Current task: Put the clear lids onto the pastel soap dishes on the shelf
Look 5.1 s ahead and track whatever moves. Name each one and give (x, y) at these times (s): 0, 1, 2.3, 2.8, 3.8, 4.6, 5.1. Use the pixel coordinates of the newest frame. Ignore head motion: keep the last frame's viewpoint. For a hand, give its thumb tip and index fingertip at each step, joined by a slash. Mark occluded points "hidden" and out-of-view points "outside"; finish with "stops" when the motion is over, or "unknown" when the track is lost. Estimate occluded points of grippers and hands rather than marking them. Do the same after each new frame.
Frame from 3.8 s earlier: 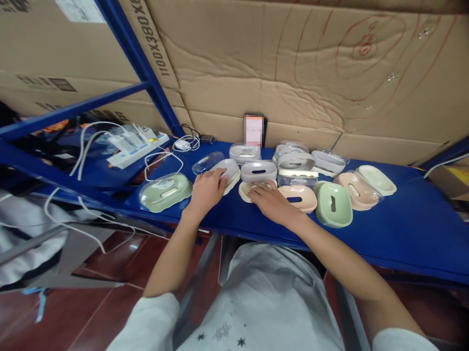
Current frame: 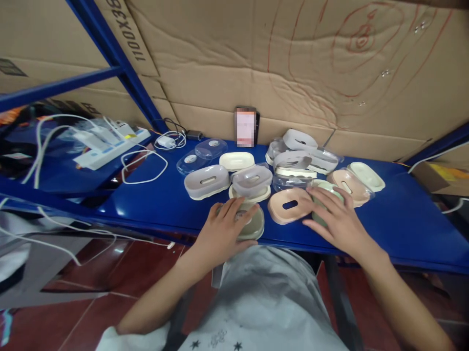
green slotted soap tray: (245, 222) (247, 212) (261, 214) (323, 168) (321, 174) stops
peach slotted soap tray: (290, 205) (291, 190) (292, 191) (292, 191) (292, 191) (290, 192) (276, 214)
cream soap dish base: hidden hidden (259, 231) (260, 212) (250, 152) stops
clear lid with sticker: (245, 217) (247, 208) (227, 158) stops
left hand: (251, 238)/(256, 207) (242, 226)/(249, 207) (247, 233)/(247, 218) (253, 228)/(256, 228) (202, 200)/(200, 193) (221, 207)/(225, 199) (267, 228)/(259, 222)
right hand: (305, 218)/(298, 200) (274, 224)/(268, 207) (263, 230)/(256, 220) (337, 188)/(333, 172) (330, 215)/(327, 203) (294, 214)/(288, 197) (299, 221)/(292, 206)

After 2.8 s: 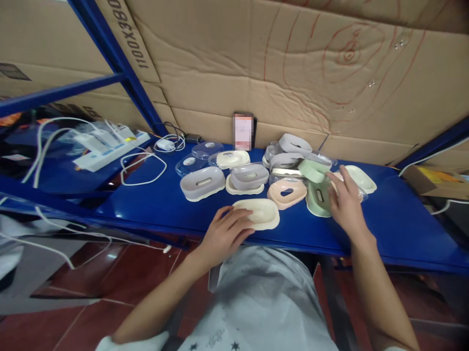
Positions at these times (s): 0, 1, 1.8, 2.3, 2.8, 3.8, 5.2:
peach slotted soap tray: (287, 192) (287, 192) (285, 194) (271, 215) (275, 215) (277, 217) (263, 214)
cream soap dish base: (204, 196) (212, 201) (211, 197) (202, 203) stops
cream soap dish base: (244, 188) (244, 188) (244, 188) (244, 188) (246, 191) (255, 200) (261, 215)
cream soap dish base: (256, 214) (247, 155) stops
left hand: (249, 229)/(252, 229) (200, 202)/(198, 195) (218, 209)/(222, 200) (263, 229)/(255, 223) (247, 209)/(247, 194) (246, 212)/(249, 207) (245, 211)/(251, 197)
right hand: (329, 190)/(325, 174) (324, 216)/(321, 205) (289, 215)/(283, 198) (293, 222)/(287, 208) (285, 233)/(284, 222) (284, 233)/(280, 217) (272, 235)/(263, 224)

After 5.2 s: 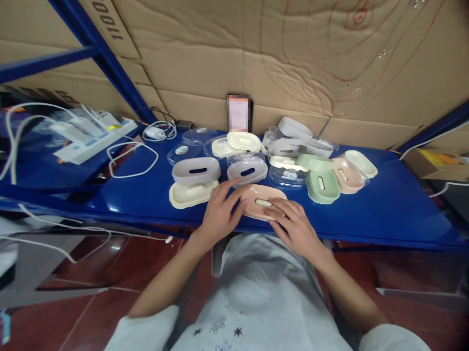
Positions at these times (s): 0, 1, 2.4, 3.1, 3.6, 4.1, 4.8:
lavender slotted soap tray: (196, 172) (196, 172) (196, 172) (196, 172) (196, 172) (196, 172) (205, 171)
lavender slotted soap tray: (247, 172) (247, 172) (247, 172) (247, 172) (247, 172) (257, 178) (272, 203)
peach slotted soap tray: (263, 202) (265, 204) (266, 202) (398, 219) (400, 206) stops
cream soap dish base: (193, 194) (193, 194) (193, 194) (203, 198) (272, 206) stops
clear lid with sticker: hidden (265, 199) (266, 197) (400, 215) (402, 202) stops
left hand: (244, 200)/(250, 185) (256, 216)/(264, 200) (253, 212)/(261, 195) (200, 218)/(201, 210) (256, 210)/(264, 201) (244, 196)/(250, 188) (211, 181)/(208, 167)
right hand: (272, 223)/(263, 212) (273, 221)/(275, 197) (273, 217)/(271, 195) (396, 235)/(424, 219) (286, 235)/(281, 212) (289, 225)/(297, 197) (290, 223)/(281, 206)

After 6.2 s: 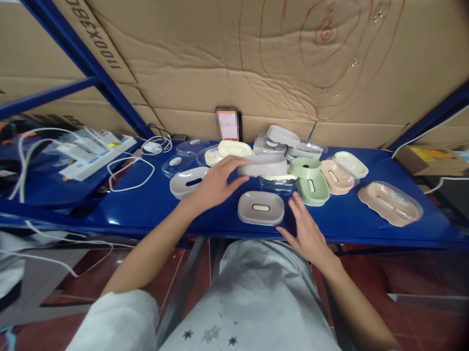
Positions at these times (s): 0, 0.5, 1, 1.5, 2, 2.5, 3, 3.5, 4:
lavender slotted soap tray: (261, 208) (261, 208) (261, 208) (258, 212) (260, 213) (260, 221) (260, 221) (265, 223) (260, 219)
lavender slotted soap tray: (262, 165) (246, 186) (227, 182) (217, 177) stops
green slotted soap tray: (305, 167) (305, 167) (306, 167) (270, 192) (269, 196) (253, 181) (248, 184) stops
clear lid with sticker: (278, 184) (278, 184) (278, 184) (278, 184) (278, 184) (277, 180) (277, 176) (269, 219) (261, 214)
left hand: (249, 178)/(252, 166) (232, 204)/(237, 195) (232, 206)/(237, 192) (248, 223)/(247, 214) (249, 224)/(251, 213) (247, 236)/(247, 231) (246, 235)/(248, 231) (248, 233)/(249, 203) (251, 235)/(254, 202)
right hand: (280, 227)/(290, 199) (280, 227)/(284, 201) (300, 174)/(302, 164) (290, 216)/(283, 206) (286, 216)/(279, 204) (266, 191)/(266, 174) (287, 172)/(285, 163) (288, 240)/(280, 231) (273, 234)/(265, 219)

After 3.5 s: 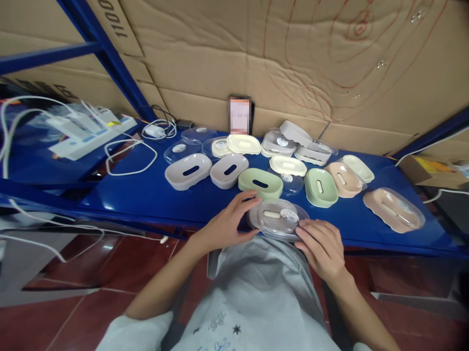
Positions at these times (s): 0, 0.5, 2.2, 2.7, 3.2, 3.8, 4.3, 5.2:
lavender slotted soap tray: (188, 171) (188, 171) (188, 171) (188, 171) (188, 171) (188, 171) (188, 171) (198, 155)
lavender slotted soap tray: (276, 220) (271, 216) (141, 191) (150, 193) stops
lavender slotted soap tray: (229, 170) (229, 170) (229, 170) (229, 170) (229, 170) (231, 170) (235, 177) (228, 179)
green slotted soap tray: (260, 183) (260, 183) (260, 183) (260, 183) (260, 183) (260, 183) (274, 191) (271, 181)
cream soap dish base: (288, 166) (288, 166) (288, 166) (288, 166) (288, 166) (288, 166) (288, 166) (286, 182)
clear lid with sticker: (280, 216) (272, 211) (141, 186) (151, 187) stops
left hand: (256, 229)/(262, 200) (259, 231)/(265, 199) (143, 207)/(114, 187) (147, 210)/(127, 184) (146, 206)/(117, 180) (230, 194)/(230, 177) (228, 193)/(232, 187) (209, 162)/(215, 156)
right hand: (296, 239)/(293, 230) (282, 232)/(278, 216) unknown

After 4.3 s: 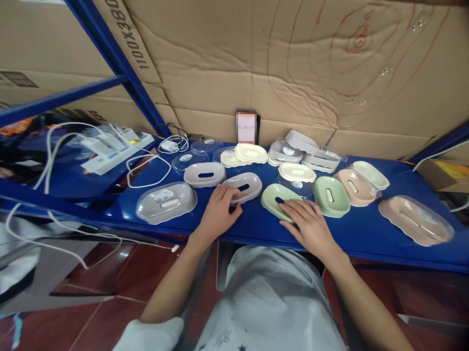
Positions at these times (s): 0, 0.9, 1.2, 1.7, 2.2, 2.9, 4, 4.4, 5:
lavender slotted soap tray: (204, 175) (208, 168) (236, 172) (279, 214) (273, 218) (272, 222) (274, 224) (212, 168) (201, 176)
green slotted soap tray: (281, 201) (278, 191) stops
cream soap dish base: (297, 173) (293, 193) (273, 238) (254, 218) hidden hidden hidden hidden hidden
clear lid with sticker: (299, 187) (299, 187) (299, 187) (299, 187) (299, 187) (295, 175) (275, 220) (213, 160) (201, 171)
left hand: (236, 203)/(240, 197) (218, 174)/(224, 167) (237, 187)/(244, 176) (284, 246)/(300, 244) (265, 235)/(267, 226) (264, 235)/(270, 227) (264, 236)/(273, 213) (211, 179)/(203, 155) (201, 176)/(194, 165)
right hand: (283, 222)/(279, 207) (300, 214)/(292, 205) (281, 260)/(270, 250) (294, 243)/(289, 227) (280, 242)/(275, 227) (298, 185)/(293, 169) (280, 244)/(279, 219) (287, 239)/(296, 213) (284, 240)/(282, 215)

